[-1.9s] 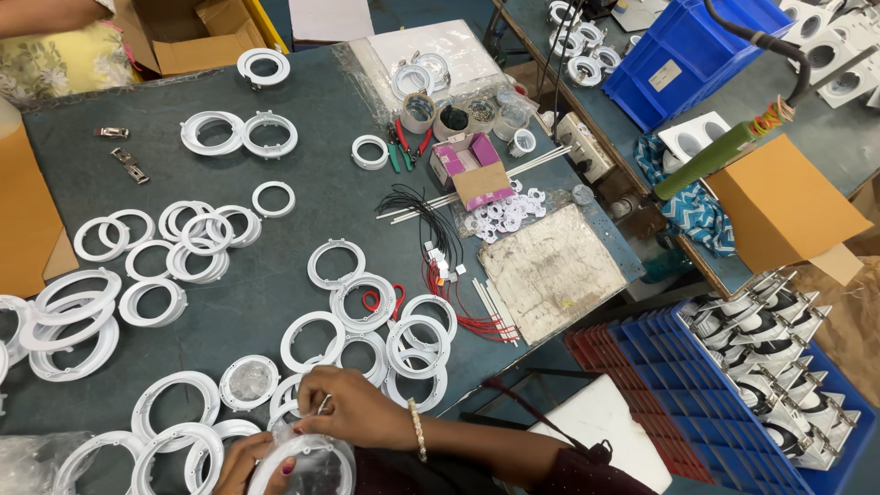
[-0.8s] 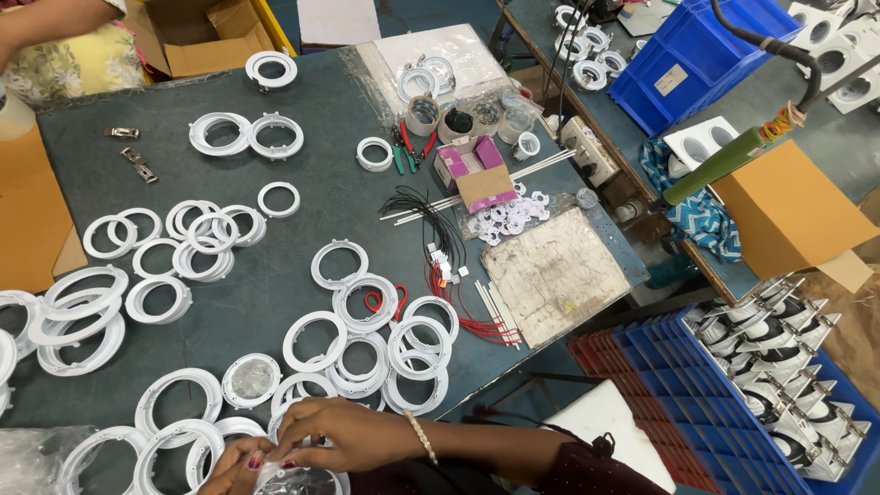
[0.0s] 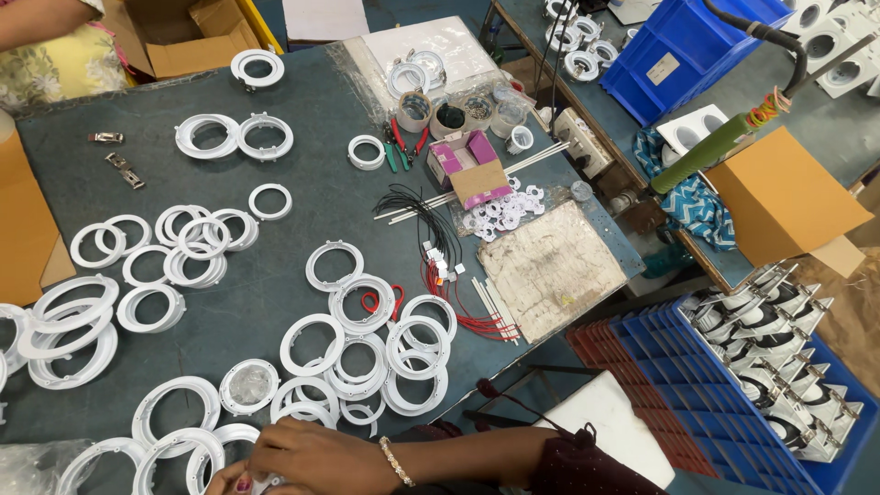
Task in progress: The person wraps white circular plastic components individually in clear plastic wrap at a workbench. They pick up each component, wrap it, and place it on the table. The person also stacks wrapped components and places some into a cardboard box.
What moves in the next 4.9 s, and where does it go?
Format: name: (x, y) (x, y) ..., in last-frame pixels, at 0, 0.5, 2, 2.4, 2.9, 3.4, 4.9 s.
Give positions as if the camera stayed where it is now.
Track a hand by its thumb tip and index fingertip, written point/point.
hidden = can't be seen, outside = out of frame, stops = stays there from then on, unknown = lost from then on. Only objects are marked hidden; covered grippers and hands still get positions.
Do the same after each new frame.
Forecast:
white plastic ring in clear wrap: (264, 487) (274, 486) (270, 476) (401, 273) (389, 286) (358, 292) (358, 292)
bundle of clear plastic bags: (38, 469) (38, 469) (38, 469) (38, 469) (38, 469) (10, 465) outside
left hand: (261, 452)/(260, 445) (264, 453)/(260, 444) (228, 489)/(173, 451) outside outside (1, 465)/outside outside
right hand: outside/(263, 477) (275, 491)/(275, 455) (321, 433)/(308, 419) (415, 271)/(409, 267) (407, 267)/(412, 255) (30, 487)/(14, 466) (24, 494)/(24, 482)

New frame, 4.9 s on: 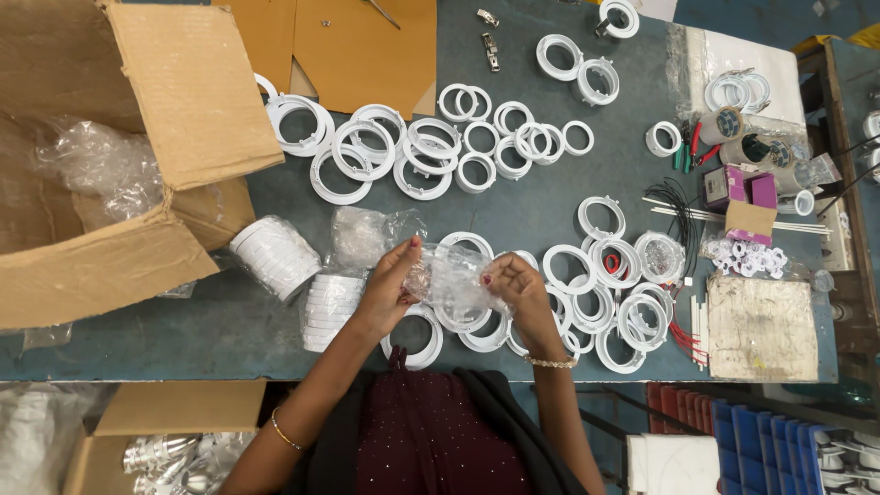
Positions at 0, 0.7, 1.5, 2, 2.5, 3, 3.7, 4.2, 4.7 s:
small clear plastic bag: (451, 278) (449, 293) (434, 279) (383, 262) (393, 261) (409, 264) (408, 248) (438, 247) (426, 256)
left hand: (415, 244)/(421, 257) (437, 277)/(424, 280) (406, 279)/(405, 268) (336, 244)/(328, 231) (340, 252)/(336, 243) (358, 263)/(355, 253) (350, 227)/(333, 195) (414, 291)/(384, 235) (399, 279)/(392, 231)
right hand: (486, 283)/(488, 274) (473, 315)/(474, 281) (472, 298)/(473, 277) (511, 274)/(501, 273) (451, 314)/(441, 288) (436, 329)/(445, 292) (449, 300)/(449, 292) (411, 330)/(417, 264) (412, 302)/(455, 250)

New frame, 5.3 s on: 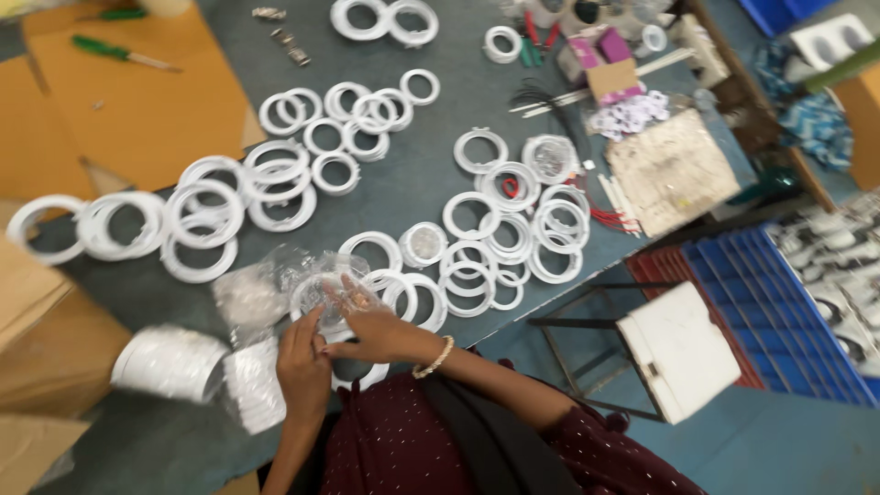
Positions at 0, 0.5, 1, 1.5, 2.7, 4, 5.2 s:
large white plastic ring: (371, 258) (371, 258) (372, 264) (404, 236) (391, 306) (370, 298) (375, 380)
small clear plastic bag: (316, 286) (318, 278) (299, 280) (267, 285) (319, 279) (337, 277) (370, 363)
left hand: (313, 337)/(317, 308) (305, 322)/(301, 311) (294, 309)/(290, 304) (267, 322)/(252, 305) (350, 297)/(350, 283) (372, 318)/(378, 290) (365, 361)/(330, 335)
right hand: (332, 356)/(332, 287) (370, 330)/(359, 301) (373, 249)/(373, 238) (401, 226)/(404, 223) (393, 284)/(392, 292) (391, 278)/(377, 280) (368, 315)/(364, 326)

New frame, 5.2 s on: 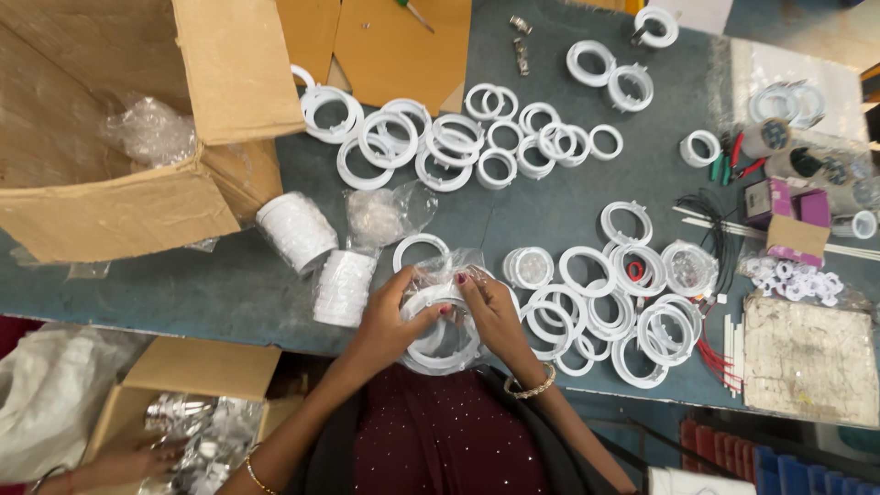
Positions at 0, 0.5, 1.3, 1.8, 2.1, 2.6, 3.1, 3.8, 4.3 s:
large white plastic ring: (443, 330) (432, 343) (436, 336) (430, 339) (425, 345) (431, 343) (438, 334) (513, 316) (715, 263)
small clear plastic bag: (443, 316) (431, 337) (436, 332) (430, 335) (425, 341) (431, 339) (438, 331) (513, 316) (715, 263)
left hand: (446, 309)/(430, 273) (437, 326)/(428, 302) (431, 329)/(434, 301) (431, 325)/(431, 303) (424, 331)/(417, 311) (426, 333)/(435, 307) (439, 330)/(431, 311) (485, 296)/(487, 257) (421, 256)/(402, 228)
right hand: (463, 280)/(451, 288) (456, 300)/(452, 301) (444, 313)/(446, 292) (447, 311)/(448, 300) (443, 316)/(439, 306) (445, 315)/(434, 281) (443, 325)/(445, 292) (500, 334)/(493, 327) (722, 277)/(744, 277)

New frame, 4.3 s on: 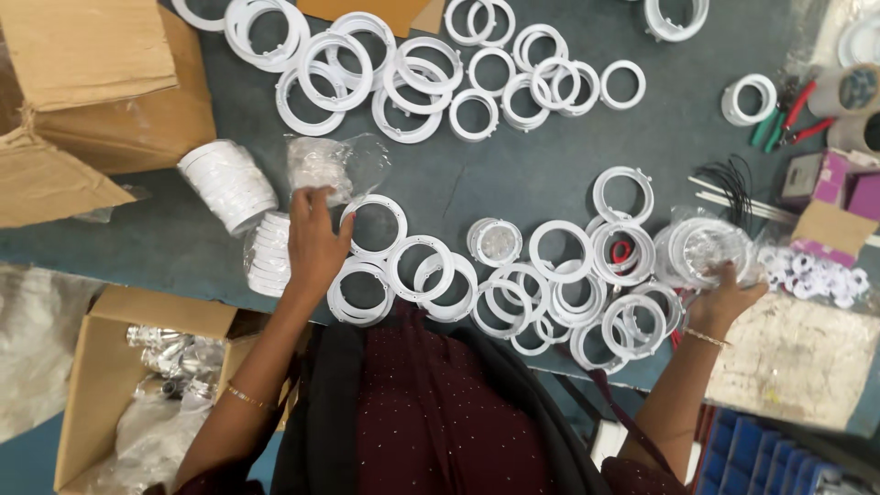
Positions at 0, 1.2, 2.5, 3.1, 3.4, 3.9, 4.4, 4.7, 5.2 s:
large white plastic ring: (712, 253) (682, 277) stops
large white plastic ring: (419, 268) (419, 268) hidden (426, 264) (431, 254) (452, 261) (402, 270) (395, 268) (419, 233)
small clear plastic bag: (712, 253) (682, 277) stops
small clear plastic bag: hidden (394, 189) (382, 224) (335, 211) (327, 203) (335, 209) (351, 220) (341, 231) (401, 221)
bundle of clear plastic bags: (327, 168) (332, 165) (289, 191) stops
left hand: (355, 217)/(331, 184) (333, 191)/(333, 145) (391, 278)/(354, 220) (331, 245)/(341, 233) (333, 237)/(329, 224) (341, 228)/(346, 207) (367, 261)/(379, 232) (376, 284)/(388, 250) (366, 289)/(376, 253)
right hand: (725, 261)/(754, 262) (414, 190)/(418, 203) (396, 247)/(404, 208) (397, 298)/(404, 267) (411, 289)/(412, 279) (479, 295)/(469, 284) (427, 288)/(416, 284) (424, 277)/(410, 273) (439, 256)/(433, 243)

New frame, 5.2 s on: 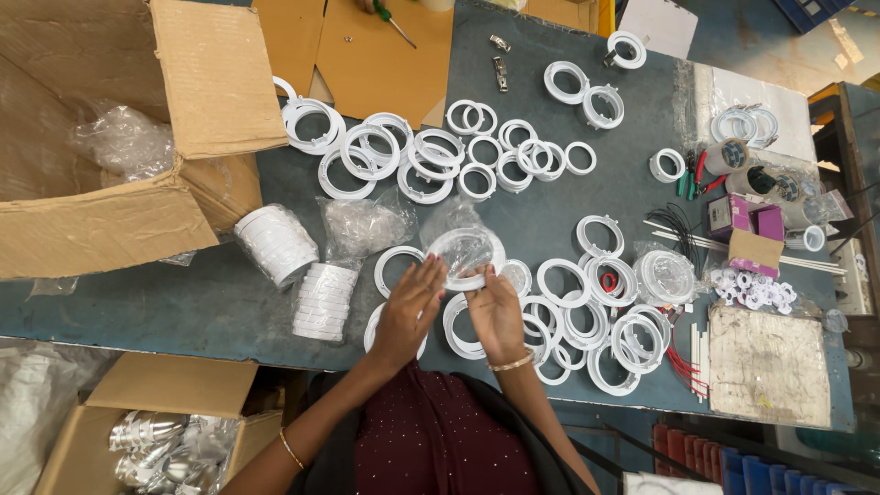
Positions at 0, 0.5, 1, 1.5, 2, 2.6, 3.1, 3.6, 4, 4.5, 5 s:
large white plastic ring: (465, 258) (439, 282) (439, 338) (430, 365) (436, 378) (429, 379) (428, 376) (429, 372) (428, 371) (400, 393) (426, 368)
small clear plastic bag: (461, 241) (444, 275) (439, 327) (429, 348) (435, 368) (430, 369) (429, 365) (429, 365) (424, 366) (399, 389) (421, 360)
left hand: (440, 296)/(446, 265) (433, 252)/(443, 247) (435, 290)/(446, 249) (420, 321)/(406, 301) (442, 365)/(431, 326) (423, 355)/(420, 327) (409, 349)/(420, 326) (422, 357)/(423, 327) (417, 315)/(430, 312) (425, 344)/(442, 345) (414, 324)/(422, 309)
right hand: (489, 270)/(480, 262) (495, 295)/(488, 263) (460, 311)/(451, 297) (451, 312)/(441, 323) (447, 331)/(443, 323) (447, 337)/(445, 324) (437, 341)/(439, 330) (438, 347)/(434, 328) (445, 341)/(441, 324) (418, 401)/(417, 382) (438, 332)/(439, 320)

